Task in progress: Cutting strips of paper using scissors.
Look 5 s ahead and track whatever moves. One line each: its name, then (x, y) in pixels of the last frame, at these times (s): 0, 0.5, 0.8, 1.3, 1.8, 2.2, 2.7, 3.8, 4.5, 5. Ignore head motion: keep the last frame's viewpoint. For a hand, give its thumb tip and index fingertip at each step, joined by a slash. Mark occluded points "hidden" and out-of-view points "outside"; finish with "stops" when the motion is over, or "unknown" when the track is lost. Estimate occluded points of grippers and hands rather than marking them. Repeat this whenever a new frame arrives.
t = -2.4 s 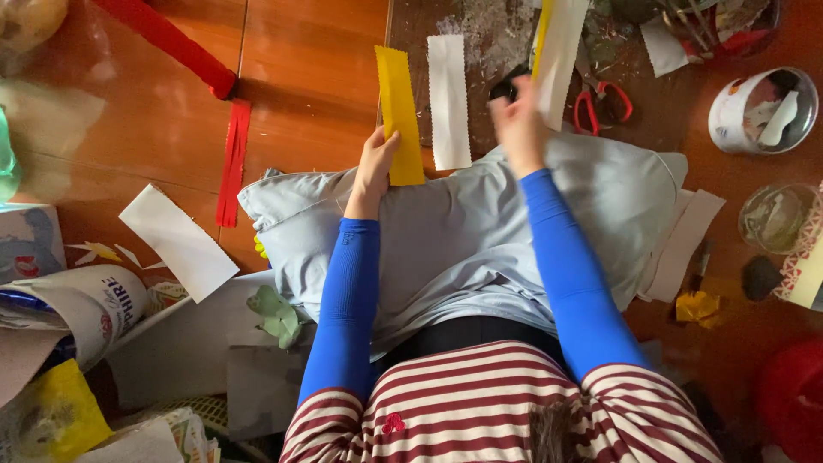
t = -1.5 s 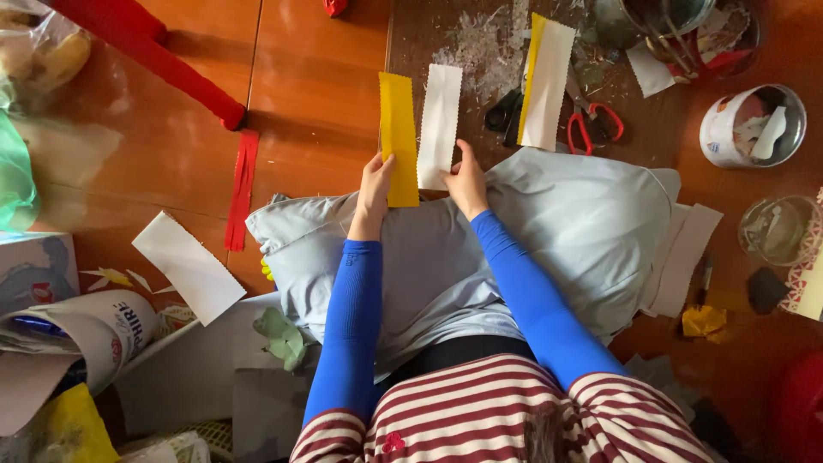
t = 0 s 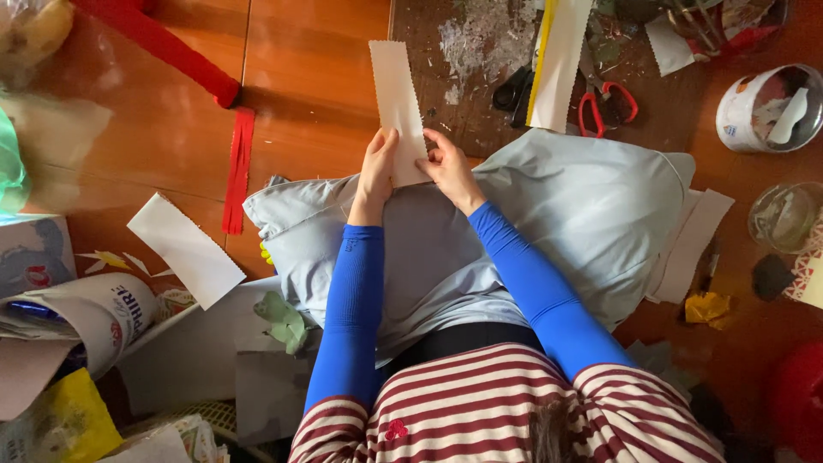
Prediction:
stack of white and yellow paper strips: (557, 62) (557, 62) (557, 62) (557, 62) (562, 60) (551, 60) (527, 44) (406, 103) (468, 99) (458, 83)
left hand: (393, 129)/(403, 123) (397, 129)/(404, 120) (392, 126)/(403, 121) (403, 133)/(409, 125) (403, 133)/(408, 125) (402, 130)/(408, 123) (406, 128)/(412, 115) (406, 131)/(420, 115) (410, 128)/(406, 109) (427, 128)/(420, 106)
right hand: (416, 162)/(420, 130) (419, 159)/(424, 128) (420, 158)/(426, 126) (469, 118)/(471, 104) (558, 94)/(571, 91) (564, 88)/(559, 97) (533, 88)/(530, 81) (442, 134)/(450, 108) (456, 99)/(453, 96) (451, 108)/(452, 114)

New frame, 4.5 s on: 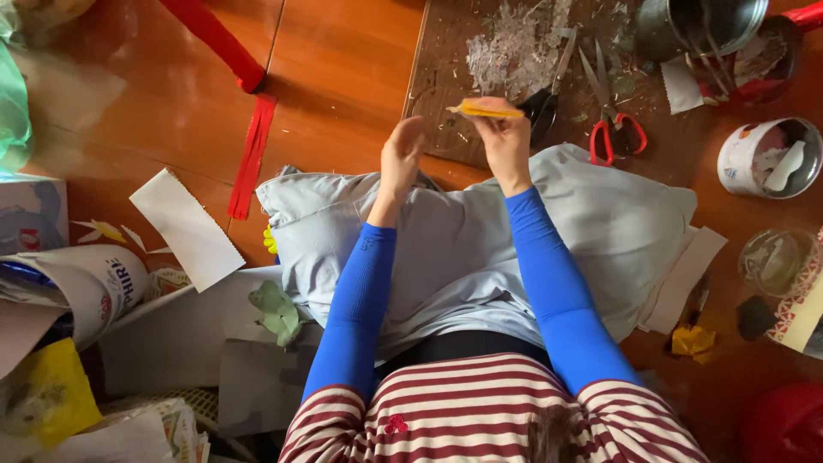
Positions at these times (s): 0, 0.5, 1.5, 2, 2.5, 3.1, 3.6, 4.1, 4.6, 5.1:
stack of white and yellow paper strips: (489, 112) (479, 97) (372, 96) (377, 96) (380, 75) (419, 65) (421, 62) (413, 65) (426, 74) (442, 80)
red-handled scissors: (610, 116) (610, 116) (582, 121) (596, 118) (540, 165) (464, 174) (454, 171) (456, 177) (465, 179) (463, 175)
left hand: (423, 136)/(421, 119) (441, 138)/(435, 116) (406, 131)/(410, 123) (411, 128)/(409, 117) (418, 114)/(417, 102) (440, 112)/(442, 97) (441, 113)/(441, 97) (434, 110)/(430, 90) (434, 122)/(436, 99) (444, 131)/(436, 89)
right hand: (472, 113)/(469, 109) (466, 120)/(465, 127) (583, 154)/(600, 111) (597, 142)/(612, 108) (545, 172)/(542, 162) (467, 192)/(465, 180) (454, 188)/(459, 186) (459, 197)/(462, 191) (474, 203)/(469, 193) (459, 197)/(464, 189)

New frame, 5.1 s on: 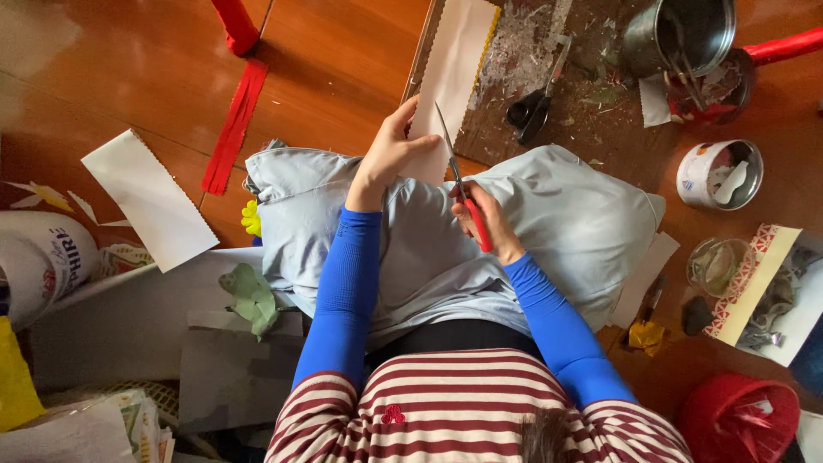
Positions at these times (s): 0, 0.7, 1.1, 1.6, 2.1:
stack of white and yellow paper strips: (447, 90) (407, 103) (393, 98) (423, 124) (412, 115)
red-handled scissors: (462, 188) (450, 186) (467, 184) (452, 164) (456, 176)
left hand: (439, 139)/(433, 95) (406, 102)/(408, 91) (394, 95)/(396, 90) (422, 119)/(424, 113) (412, 110)/(416, 105)
right hand: (449, 207)/(451, 198) (447, 210)/(452, 191) (460, 208)/(459, 192) (436, 181)/(444, 174) (449, 193)/(446, 187)

